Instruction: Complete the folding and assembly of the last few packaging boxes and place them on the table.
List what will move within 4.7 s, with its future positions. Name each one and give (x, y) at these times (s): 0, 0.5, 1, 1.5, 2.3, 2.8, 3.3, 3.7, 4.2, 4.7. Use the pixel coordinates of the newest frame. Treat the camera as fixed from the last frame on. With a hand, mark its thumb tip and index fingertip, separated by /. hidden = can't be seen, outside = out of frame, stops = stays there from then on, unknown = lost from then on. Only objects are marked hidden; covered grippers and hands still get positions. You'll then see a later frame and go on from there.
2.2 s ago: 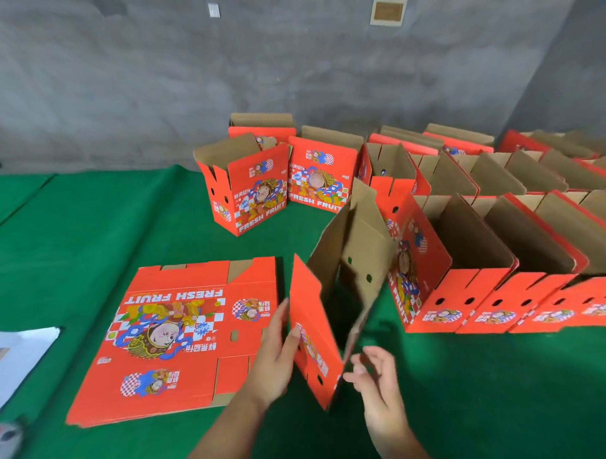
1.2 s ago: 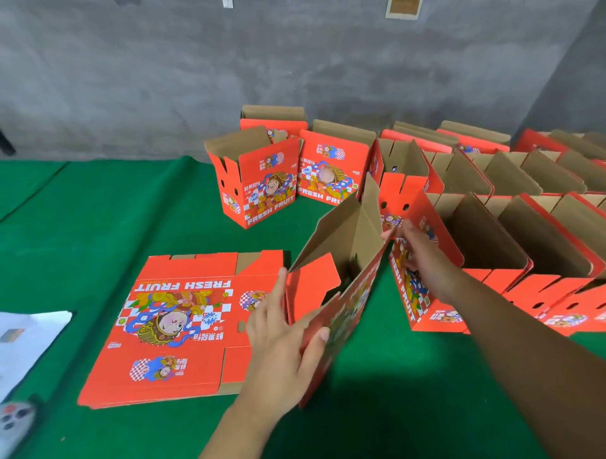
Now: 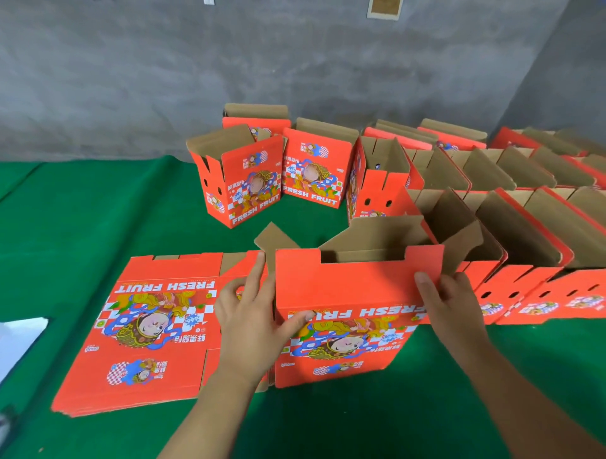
red Fresh Fruit cardboard box: (352, 303) (350, 323) (356, 320) (351, 326) (352, 340) (349, 344) (353, 347) (369, 278) (345, 262) (387, 256)
left hand: (312, 311)/(278, 262) (286, 304)/(295, 298) (285, 312)/(278, 295) (285, 298)/(251, 240) (329, 275)/(327, 239) (335, 308)/(330, 260) (289, 274)/(294, 288) (278, 282)/(295, 227) (318, 276)/(283, 255) (358, 305)/(353, 273)
right hand: (417, 275)/(423, 297) (411, 302)/(413, 305) (428, 303)/(431, 327) (415, 307)/(475, 268) (415, 338)/(405, 310) (367, 314)/(394, 274) (418, 269)/(407, 283) (451, 261)/(415, 276) (388, 302)/(439, 263) (383, 323)/(395, 299)

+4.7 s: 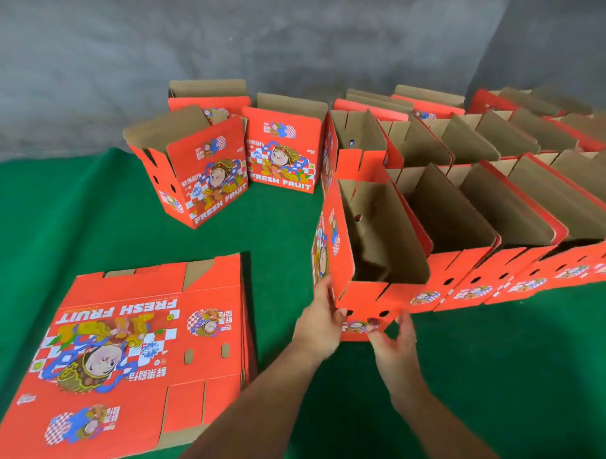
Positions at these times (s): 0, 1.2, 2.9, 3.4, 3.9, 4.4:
red Fresh Fruit cardboard box: (369, 256) (378, 208) stops
red Fresh Fruit cardboard box: (137, 355) (145, 353) (342, 374) (373, 363) (385, 345) (395, 348)
left hand: (341, 312)/(333, 275) (195, 354)/(184, 330) (271, 422)/(228, 357) (303, 432)/(264, 369) (324, 397)/(310, 374) (314, 349)/(324, 342)
right hand: (370, 329)/(382, 300) (242, 334)/(238, 318) (413, 323)/(388, 347) (457, 369)/(476, 307) (484, 395)/(471, 334) (498, 336)/(509, 368)

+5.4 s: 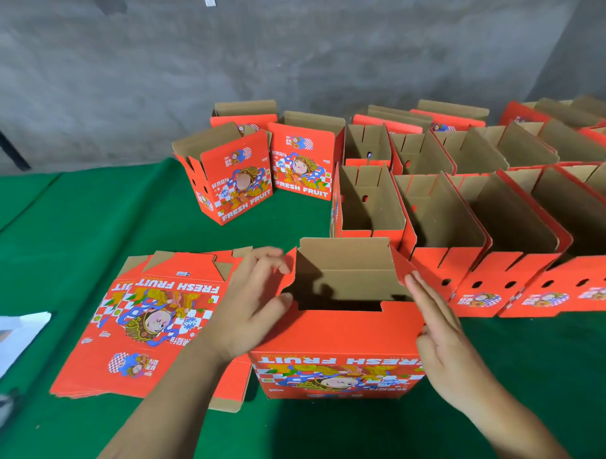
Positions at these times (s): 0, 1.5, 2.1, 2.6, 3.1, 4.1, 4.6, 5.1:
red Fresh Fruit cardboard box: (341, 324) (347, 340) (333, 288) (319, 239) (510, 97) (390, 174) stops
red Fresh Fruit cardboard box: (161, 325) (161, 325) (161, 325) (161, 325) (161, 325) (175, 317) (231, 311) (245, 329)
left hand: (290, 297)/(293, 275) (297, 257)/(301, 261) unknown
right hand: (427, 338)/(404, 279) (375, 283)/(385, 270) unknown

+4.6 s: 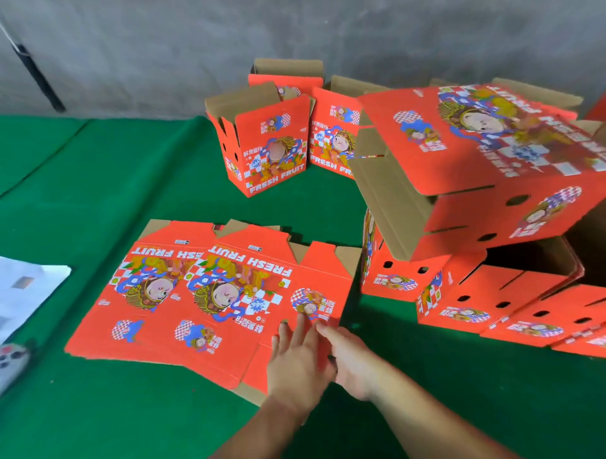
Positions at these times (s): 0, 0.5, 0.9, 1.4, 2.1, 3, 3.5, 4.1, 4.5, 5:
red Fresh Fruit cardboard box: (256, 308) (269, 330) (292, 358) (281, 394) (221, 403) outside (192, 433) outside outside outside
left hand: (330, 356)/(317, 318) (280, 339)/(274, 313) (203, 329)/(203, 339) (195, 362)/(202, 346) (188, 307)/(178, 308) (200, 334)/(237, 281) (244, 378)/(253, 335) (230, 342)/(247, 326) outside/(213, 329) (249, 391)/(245, 291)
right hand: (314, 325)/(311, 325) (354, 329)/(344, 325) (376, 350)/(362, 341) (396, 319)/(392, 317) (360, 363)/(345, 357) (354, 361)/(357, 300) (307, 419)/(355, 351) (417, 301)/(386, 292) (382, 347)/(413, 292) (375, 340)/(369, 340)

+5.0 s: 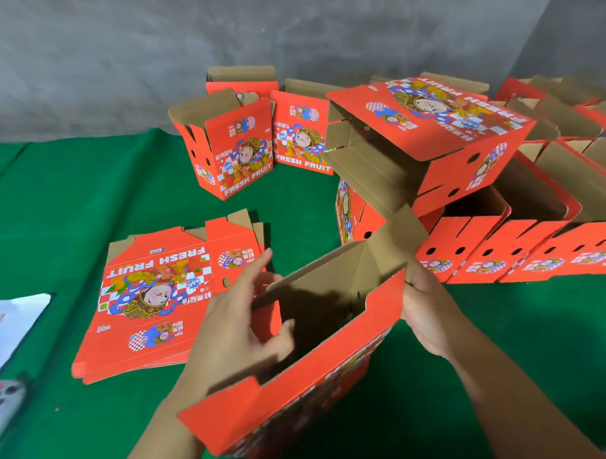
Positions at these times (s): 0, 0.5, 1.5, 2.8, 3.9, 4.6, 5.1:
red Fresh Fruit cardboard box: (317, 345) (363, 323) (360, 308) (358, 284) (369, 298) (365, 315) (290, 292)
left hand: (292, 330)/(277, 250) (236, 253)/(252, 246) (249, 245)/(253, 239) (319, 259)/(332, 243) (347, 262)/(322, 223) (278, 268)/(288, 261) (236, 302)/(220, 298)
right hand: (377, 280)/(373, 282) (459, 310)/(460, 275) (376, 256)/(407, 286) (398, 275)/(419, 242) (397, 277)/(434, 246) (446, 263)/(410, 289) (352, 286)/(364, 244)

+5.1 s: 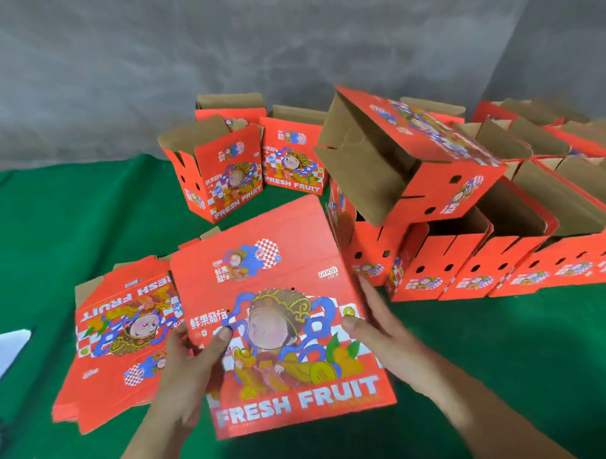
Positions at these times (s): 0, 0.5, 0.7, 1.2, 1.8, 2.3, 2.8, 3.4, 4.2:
red Fresh Fruit cardboard box: (407, 156) (407, 156) (407, 156) (429, 109) (544, 123) (580, 134) (580, 134) (580, 134) hidden
red Fresh Fruit cardboard box: (282, 320) (305, 267) (302, 266) (314, 223) (314, 190) (404, 127) (470, 125) (475, 122) hidden
flat red Fresh Fruit cardboard box: (137, 331) (137, 331) (137, 331) (137, 331) (137, 331) (137, 331) (137, 331) (169, 301) (208, 327)
left hand: (227, 333)/(211, 328) (247, 288)/(243, 277) (245, 287)/(241, 276) (249, 247)/(247, 234) (261, 215)/(256, 208) (337, 132)/(330, 120) (379, 195)/(383, 182) (252, 276)/(251, 266) (251, 376)/(260, 348)
right hand: (344, 313)/(354, 268) (411, 259)/(414, 232) (429, 236)/(470, 181) (413, 171)/(465, 112) (548, 121)/outside (466, 165)/(534, 107) (425, 172)/(509, 154) (408, 192)/(474, 185) (288, 323)/(313, 300)

